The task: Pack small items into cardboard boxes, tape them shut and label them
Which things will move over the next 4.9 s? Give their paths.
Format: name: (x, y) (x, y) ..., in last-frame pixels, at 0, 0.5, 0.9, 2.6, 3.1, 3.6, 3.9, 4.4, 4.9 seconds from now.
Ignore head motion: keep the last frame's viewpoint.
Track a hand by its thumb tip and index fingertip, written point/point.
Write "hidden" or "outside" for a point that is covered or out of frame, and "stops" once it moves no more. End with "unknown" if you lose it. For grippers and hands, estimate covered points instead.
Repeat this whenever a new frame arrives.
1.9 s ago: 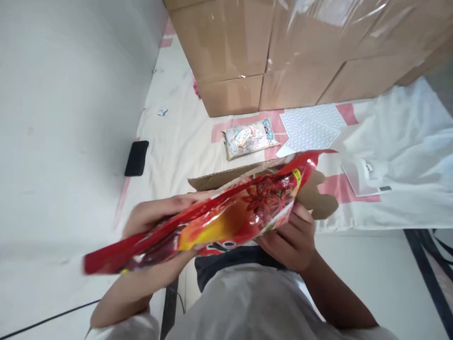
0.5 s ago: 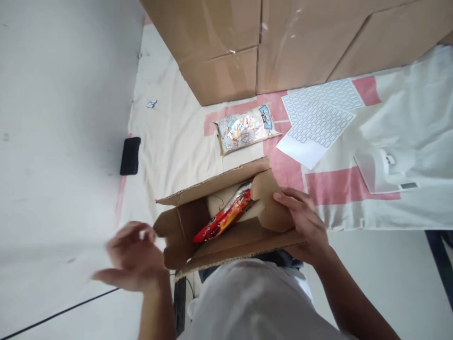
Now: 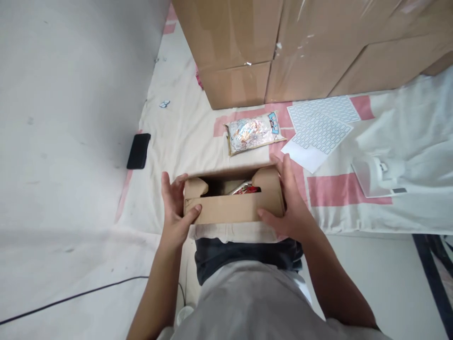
small cardboard box: (234, 198) (232, 190) (231, 192) hidden hidden hidden (231, 188) (236, 188) (236, 187)
left hand: (200, 204)/(165, 174) (229, 214)/(233, 189) (229, 216)/(233, 189) unknown
right hand: (258, 205)/(286, 155) (332, 188)/(324, 172) (394, 179)/(403, 186) (393, 195)/(407, 209) (396, 187)/(398, 203) (394, 185)/(392, 202) (391, 186)/(397, 205) (386, 191)/(389, 206) (382, 189)/(391, 206)

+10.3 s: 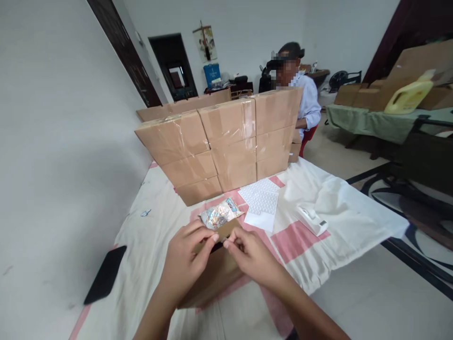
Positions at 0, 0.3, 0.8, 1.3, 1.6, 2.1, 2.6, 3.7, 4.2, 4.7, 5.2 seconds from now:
small cardboard box: (214, 269) (214, 269) (214, 269) (214, 269) (213, 267) (208, 259) (209, 257) (203, 263) (192, 271) (176, 273) (176, 273)
sheet of blue-bordered labels: (262, 211) (262, 211) (262, 211) (262, 211) (262, 211) (262, 211) (262, 211) (262, 211) (262, 211) (262, 208) (252, 209)
strip of clear tape: (221, 242) (219, 250) (213, 264) (197, 265) (187, 266) (195, 261) (198, 261) (193, 264) (158, 275) stops
left hand: (214, 234)/(216, 245) (210, 246)/(212, 257) (206, 265)/(206, 271) (177, 251)/(175, 262) (175, 258)/(175, 270) (190, 257)/(186, 273) (198, 266)/(188, 263) (194, 258)/(190, 253) (188, 278)/(181, 261) (306, 333)/(310, 333) (295, 274)/(298, 275)
right hand: (223, 243)/(232, 252) (222, 252)/(230, 259) (219, 265)/(229, 269) (236, 257)/(244, 267) (228, 244)/(219, 235) (221, 245)/(212, 236) (221, 245)/(212, 235) (219, 243)/(213, 235) (214, 253)/(208, 243) (261, 204)/(273, 193) (257, 202)/(262, 201)

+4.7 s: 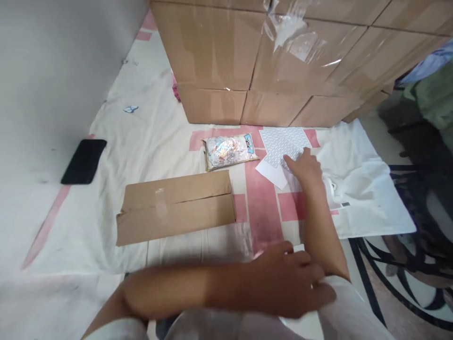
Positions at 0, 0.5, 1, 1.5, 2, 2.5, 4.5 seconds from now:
small cardboard box: (177, 207) (177, 207) (177, 207) (177, 207) (177, 207) (177, 207) (304, 221)
sheet of blue-bordered labels: (282, 162) (274, 159) (280, 167) (259, 151) (263, 154) (261, 153) (277, 154)
strip of clear tape: (161, 203) (161, 203) (161, 203) (161, 203) (161, 203) (161, 203) (291, 192)
left hand: (292, 288)/(297, 290) (299, 240)/(300, 242) (267, 179)/(251, 162) (254, 168)/(249, 166) (262, 178)/(256, 162) (259, 173)/(259, 171) unknown
right hand: (286, 157)/(306, 151) (286, 154)/(292, 156) unknown

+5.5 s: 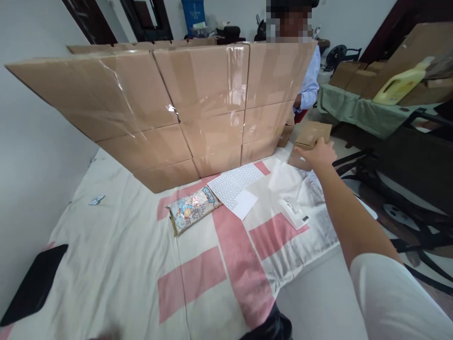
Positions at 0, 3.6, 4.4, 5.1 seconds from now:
small cardboard box: (310, 144) (291, 141) stops
small cardboard box: hidden outside (150, 330) (162, 335)
small white label sticker: (302, 160) (291, 152) stops
right hand: (296, 148)/(318, 143) (198, 329)/(181, 333) outside (197, 319)/(177, 308)

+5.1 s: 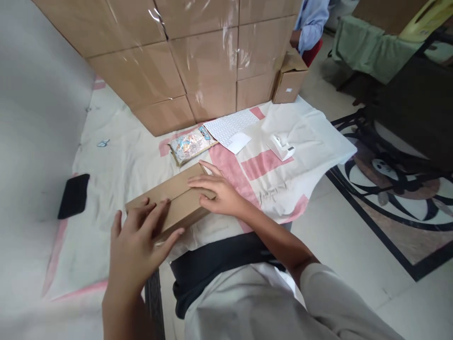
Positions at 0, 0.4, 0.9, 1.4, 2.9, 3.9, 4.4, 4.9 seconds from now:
small cardboard box: (173, 201) (179, 202) (176, 204) (177, 207) (177, 206) (160, 227) (163, 221) (170, 217)
strip of clear tape: hidden hidden hidden hidden hidden (205, 252) (142, 258) (170, 212)
left hand: (176, 225)/(167, 203) (183, 216)/(172, 195) (184, 217)/(170, 200) (184, 216)/(168, 200) (187, 218)/(169, 199) (210, 251)/(204, 254) (111, 259)/(120, 268) (170, 187)/(169, 197)
right hand: (198, 197)/(183, 188) (296, 144)/(287, 145) (288, 149)/(294, 149) (283, 139)/(285, 143) (285, 157)/(294, 155) (202, 269)/(223, 263) (182, 208)/(172, 187) (186, 207)/(178, 187)

